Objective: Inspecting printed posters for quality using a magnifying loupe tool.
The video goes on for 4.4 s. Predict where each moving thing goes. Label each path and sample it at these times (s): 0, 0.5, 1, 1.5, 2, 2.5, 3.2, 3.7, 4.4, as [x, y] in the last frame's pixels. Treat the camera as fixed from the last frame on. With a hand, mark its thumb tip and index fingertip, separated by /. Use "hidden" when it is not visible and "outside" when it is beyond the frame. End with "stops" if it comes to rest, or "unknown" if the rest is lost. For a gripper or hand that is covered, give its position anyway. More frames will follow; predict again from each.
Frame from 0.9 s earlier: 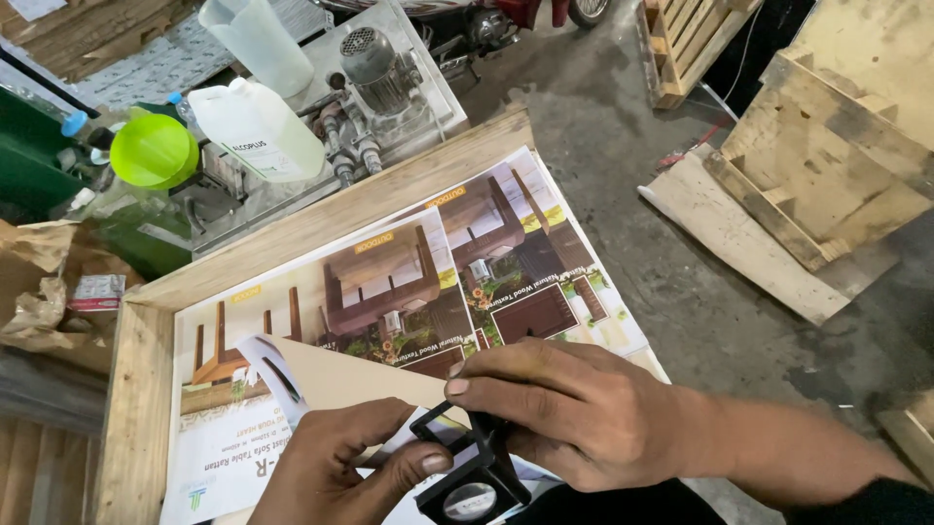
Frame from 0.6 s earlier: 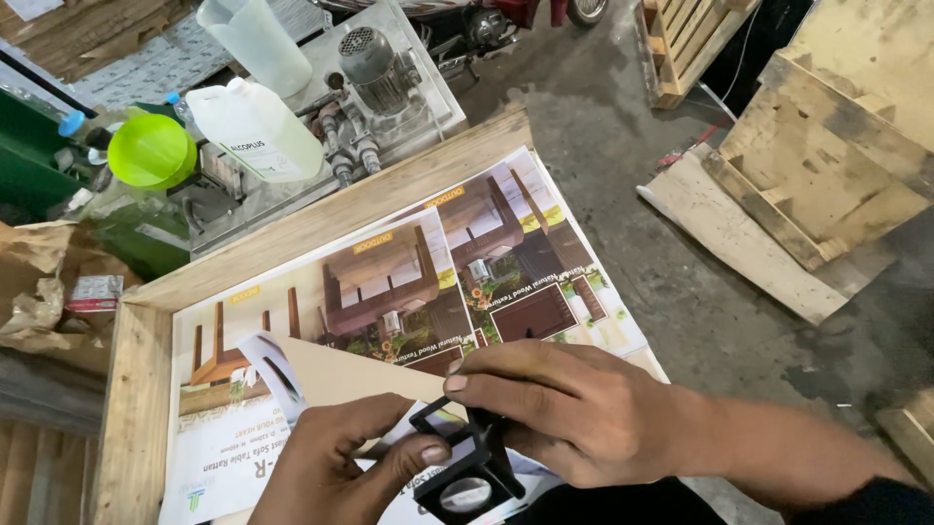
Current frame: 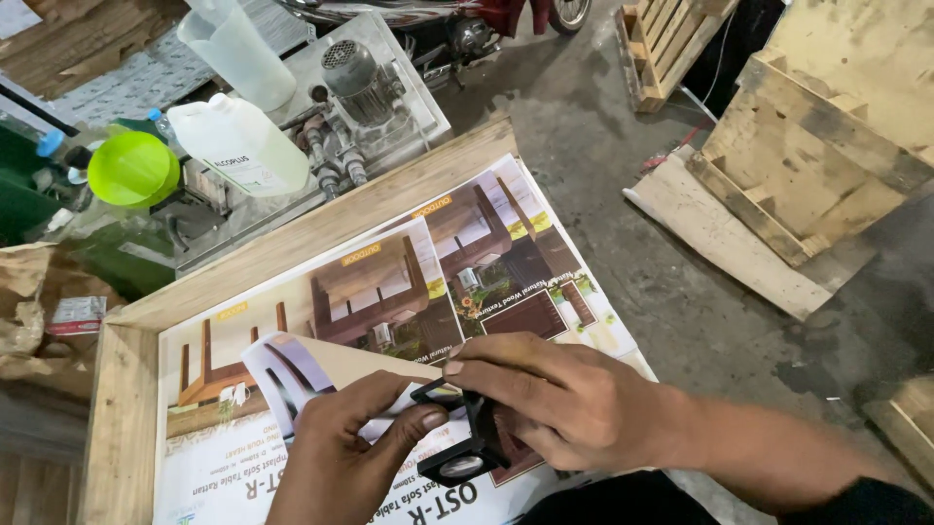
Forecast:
black folding magnifying loupe: [460, 433] [459, 443] [456, 442] [453, 351] [519, 309] [562, 343] [611, 349] [617, 342] [600, 366]
printed furniture poster, purple tint: [372, 416] [373, 414] [373, 411] [441, 419] [458, 368] [407, 376] [384, 388] [393, 383] [393, 375]
left hand: [438, 419]/[433, 387] [434, 427]/[435, 381] [431, 429]/[430, 386] [417, 393]/[375, 328] [476, 474]/[435, 452] [387, 463]/[346, 467] [510, 454]/[486, 430] [517, 457]/[463, 457] unknown
right hand: [506, 406]/[465, 363] [510, 415]/[464, 371] [503, 411]/[459, 372] [491, 330]/[459, 298] [527, 321]/[519, 283] [567, 362]/[566, 332] [643, 368]/[643, 338] [662, 373]/[659, 332] [842, 444]/[839, 428]

